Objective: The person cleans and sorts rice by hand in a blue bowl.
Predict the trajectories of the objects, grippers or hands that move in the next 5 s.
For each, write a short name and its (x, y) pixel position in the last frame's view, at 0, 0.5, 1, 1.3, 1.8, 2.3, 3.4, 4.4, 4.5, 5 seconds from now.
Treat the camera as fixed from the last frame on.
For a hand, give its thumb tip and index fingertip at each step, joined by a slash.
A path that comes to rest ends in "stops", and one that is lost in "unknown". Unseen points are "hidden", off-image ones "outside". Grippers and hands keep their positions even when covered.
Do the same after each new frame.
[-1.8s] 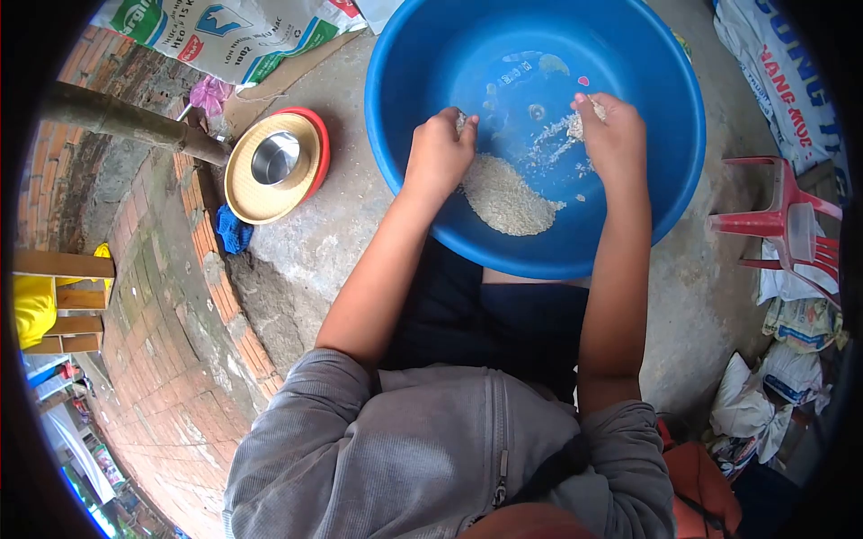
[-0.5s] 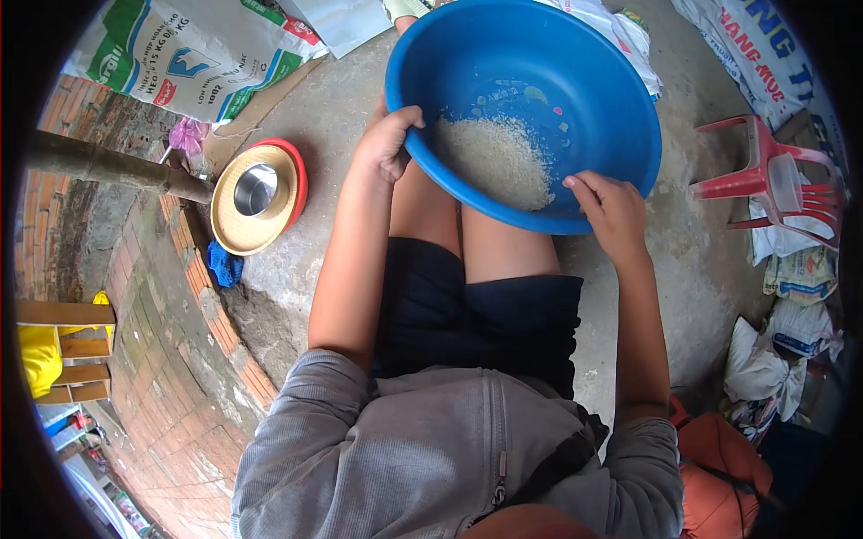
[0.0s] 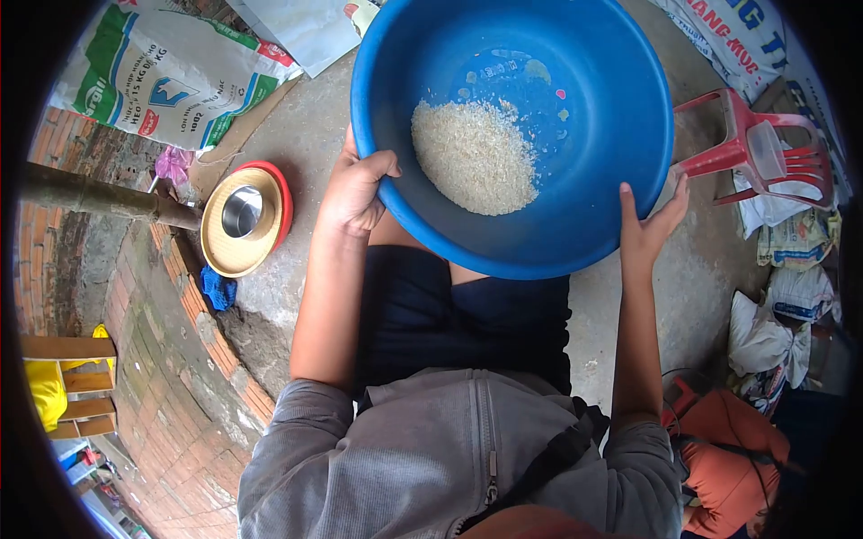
large blue plastic basin: (512, 121) (564, 170) (622, 218) (638, 227) (642, 197) (624, 214) (588, 239) (617, 147) (597, 122) (461, 180)
pile of white rice: (475, 156) (526, 200) (589, 246) (606, 254) (609, 218) (588, 221) (555, 240) (579, 158) (553, 133) (423, 223)
left hand: (397, 165)/(395, 122) (449, 195)/(444, 122) (536, 190)/(548, 123) (552, 199)/(560, 138) (529, 200)/(536, 141) (524, 195)/(529, 137) (565, 151)/(544, 106) outside (344, 67)/outside (323, 83)/(264, 5)
right hand: (634, 181)/(682, 175) (692, 246)/(681, 239) (739, 312)/(725, 304) (757, 319)/(740, 309) (757, 309)/(741, 294) (743, 303)/(725, 293) (655, 296)/(643, 292) (713, 218)/(706, 206) (717, 210)/(712, 198) (615, 196)/(607, 191)

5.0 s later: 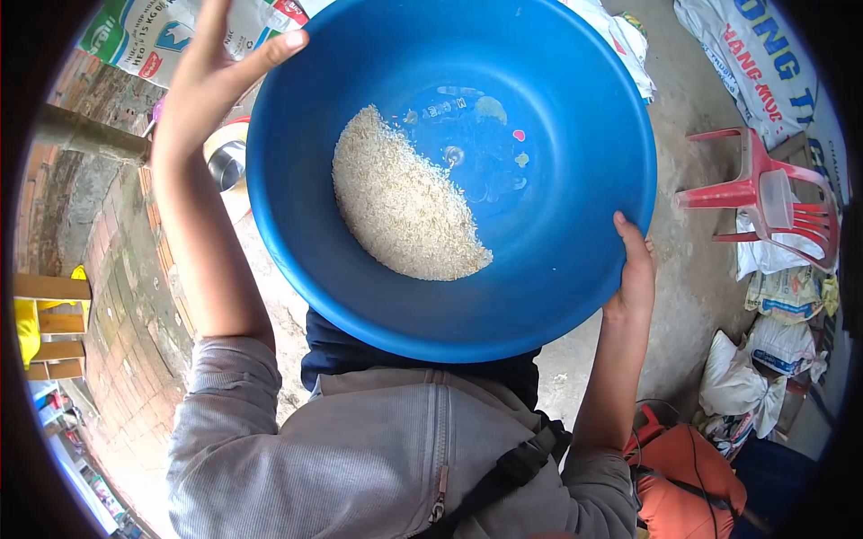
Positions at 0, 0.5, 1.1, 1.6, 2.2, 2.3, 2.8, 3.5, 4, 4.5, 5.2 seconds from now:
large blue plastic basin: (452, 164) (466, 139) (513, 176) (501, 200) (508, 174) (505, 179) (494, 203) (499, 207) (495, 206) (485, 206) (481, 198)
pile of white rice: (402, 205) (421, 181) (490, 199) (495, 200) (513, 174) (515, 171) (495, 191) (499, 192) (496, 191) (490, 190) (485, 186)
left hand: (305, 34)/outside (246, 103)/(270, 56) (306, 106)/(329, 47) (336, 119)/(351, 79) (319, 128)/(332, 72) (322, 128)/(338, 73) (321, 149)/(338, 98) (321, 151)/(338, 91) (319, 148)/(339, 89) (317, 149)/(335, 94) (308, 156)/(322, 93)
right hand: (618, 211)/(610, 204) (688, 211)/(655, 193) (720, 265)/(694, 247) (697, 236)/(671, 227) (705, 239)/(673, 225) (709, 245)/(676, 226) (639, 379)/(647, 380) (631, 419)/(636, 419) (641, 419)/(649, 412) (642, 420)/(648, 412) (691, 281)/(668, 249)

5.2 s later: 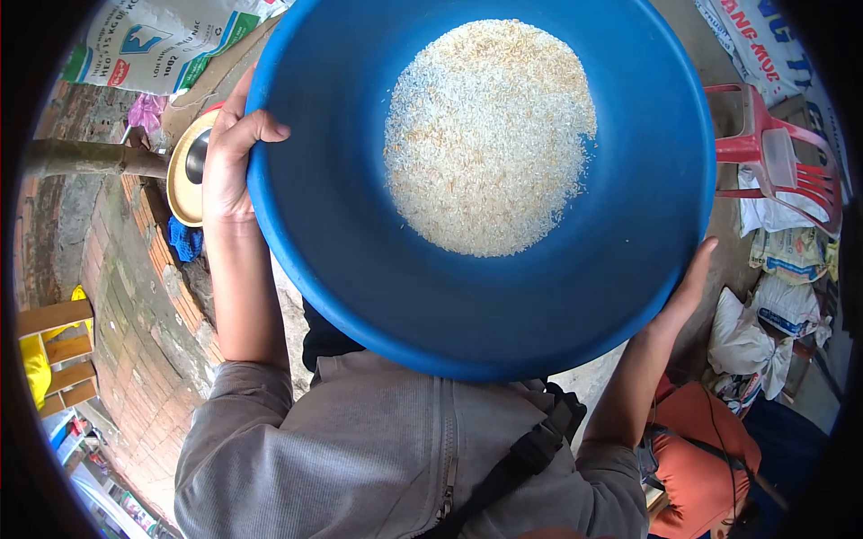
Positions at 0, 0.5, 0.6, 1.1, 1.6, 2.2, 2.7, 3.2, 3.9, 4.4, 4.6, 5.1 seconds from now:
large blue plastic basin: (481, 154) (460, 154) (454, 148) (440, 114) (417, 135) (402, 138) (400, 135) (431, 90) stops
pile of white rice: (488, 137) (437, 128) (431, 133) (400, 98) (375, 135) (364, 141) (398, 133) (404, 130) (368, 156) (394, 187) (384, 185) (384, 185)
left hand: (281, 125)/(292, 55) (242, 146)/(249, 76) (223, 161)/(227, 76) (224, 154)/(216, 84) (233, 161)/(229, 109) (228, 176)/(209, 118) (232, 147)/(208, 93) (286, 150)/(280, 154) (300, 223)/(285, 234) (312, 148)/(306, 148) (343, 48)/(369, 64) (331, 95)/(352, 86)
right hand: (713, 239)/(686, 204) (711, 188)/(690, 177) (723, 190)/(704, 175) (701, 139)/(682, 129) (642, 119)/(623, 116) (439, 74)/(435, 43) (427, 77)/(424, 56) (434, 80)/(435, 57) (414, 57)/(421, 11) (390, 112)/(383, 104) (374, 74)/(363, 73) (352, 82)/(340, 75)

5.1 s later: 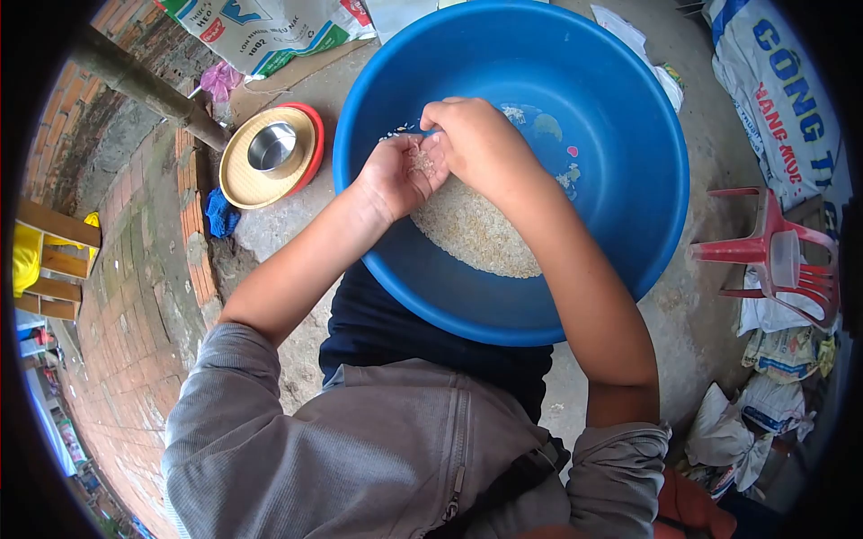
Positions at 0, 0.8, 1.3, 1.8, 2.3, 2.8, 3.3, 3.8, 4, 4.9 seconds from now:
pile of white rice: (481, 220) (481, 220) (465, 210) (459, 212) (472, 177) (482, 214) (482, 214) (470, 204) stops
left hand: (417, 137)/(437, 135) (335, 204)/(349, 193) (388, 192)/(404, 186) (484, 210)/(468, 198) (470, 242)/(468, 242) (498, 133)/(520, 156) (477, 121)/(477, 126) (455, 135)/(470, 144) (471, 138)/(492, 150) (466, 123)/(447, 134)
right hand: (444, 134)/(434, 124) (472, 132)/(460, 102) (530, 224)/(536, 174) (512, 248)/(501, 216) (482, 284)/(469, 262) (508, 175)/(496, 171) (527, 191)/(537, 160) (496, 208)/(490, 205) (502, 158)/(498, 150) (491, 177)/(497, 154)

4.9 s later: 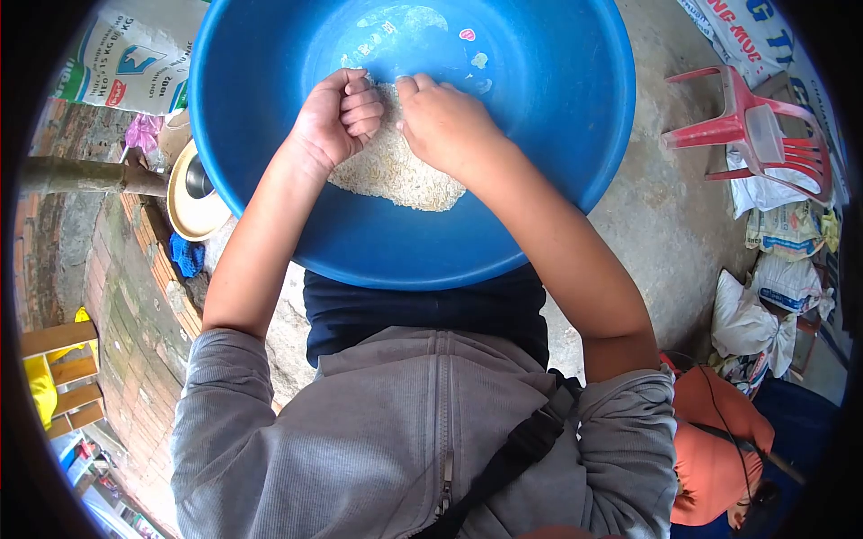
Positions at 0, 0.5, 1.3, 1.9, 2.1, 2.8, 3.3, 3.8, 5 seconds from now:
left hand: (366, 73)/(347, 91) (357, 54)/(337, 74) (367, 48)/(395, 50) (354, 42)/(373, 41) (343, 45)/(362, 42) (359, 49)/(388, 50) (366, 62)/(392, 64) (367, 62)/(392, 69) (438, 109)/(454, 121)
right hand: (410, 117)/(410, 92) (444, 186)/(431, 178) (394, 77)/(382, 65) (432, 140)/(413, 129) (453, 166)/(442, 166) (382, 75)/(380, 63) (369, 88)/(377, 80) (404, 73)/(401, 65) (630, 359)/(634, 359)

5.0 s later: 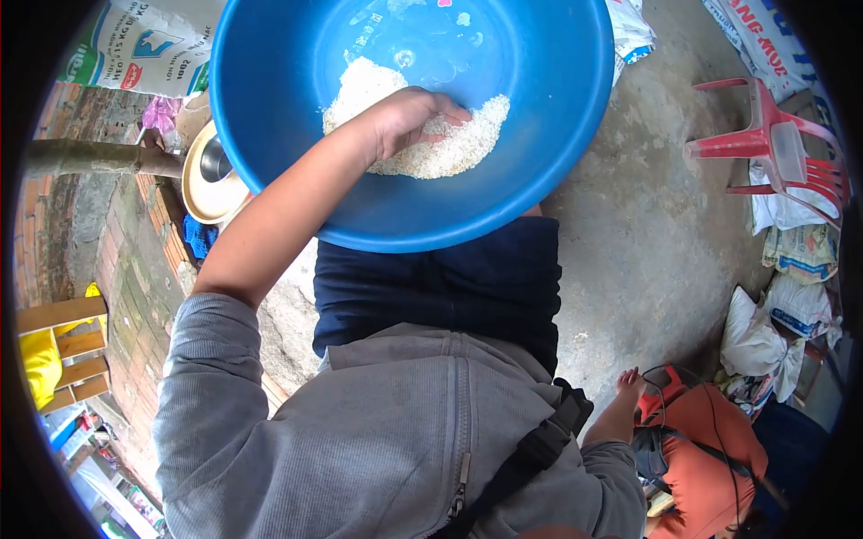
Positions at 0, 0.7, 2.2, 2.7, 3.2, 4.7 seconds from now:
large blue plastic basin: (411, 65) (411, 65) (411, 65) (411, 65) (411, 65) (289, 98)
pile of white rice: (411, 129) (411, 129) (398, 164) (406, 151) (389, 154) (324, 143)
left hand: (457, 103)/(474, 116) (466, 102)/(473, 110) (394, 102)/(383, 127) (345, 131)/(331, 118) (366, 165)/(362, 152) (234, 213)/(193, 167)
right hand: (637, 370)/(641, 370) (642, 299)/(637, 294) (373, 137)/(377, 133) (426, 128)/(454, 99) (379, 102)/(379, 105) (551, 84)/(566, 43)

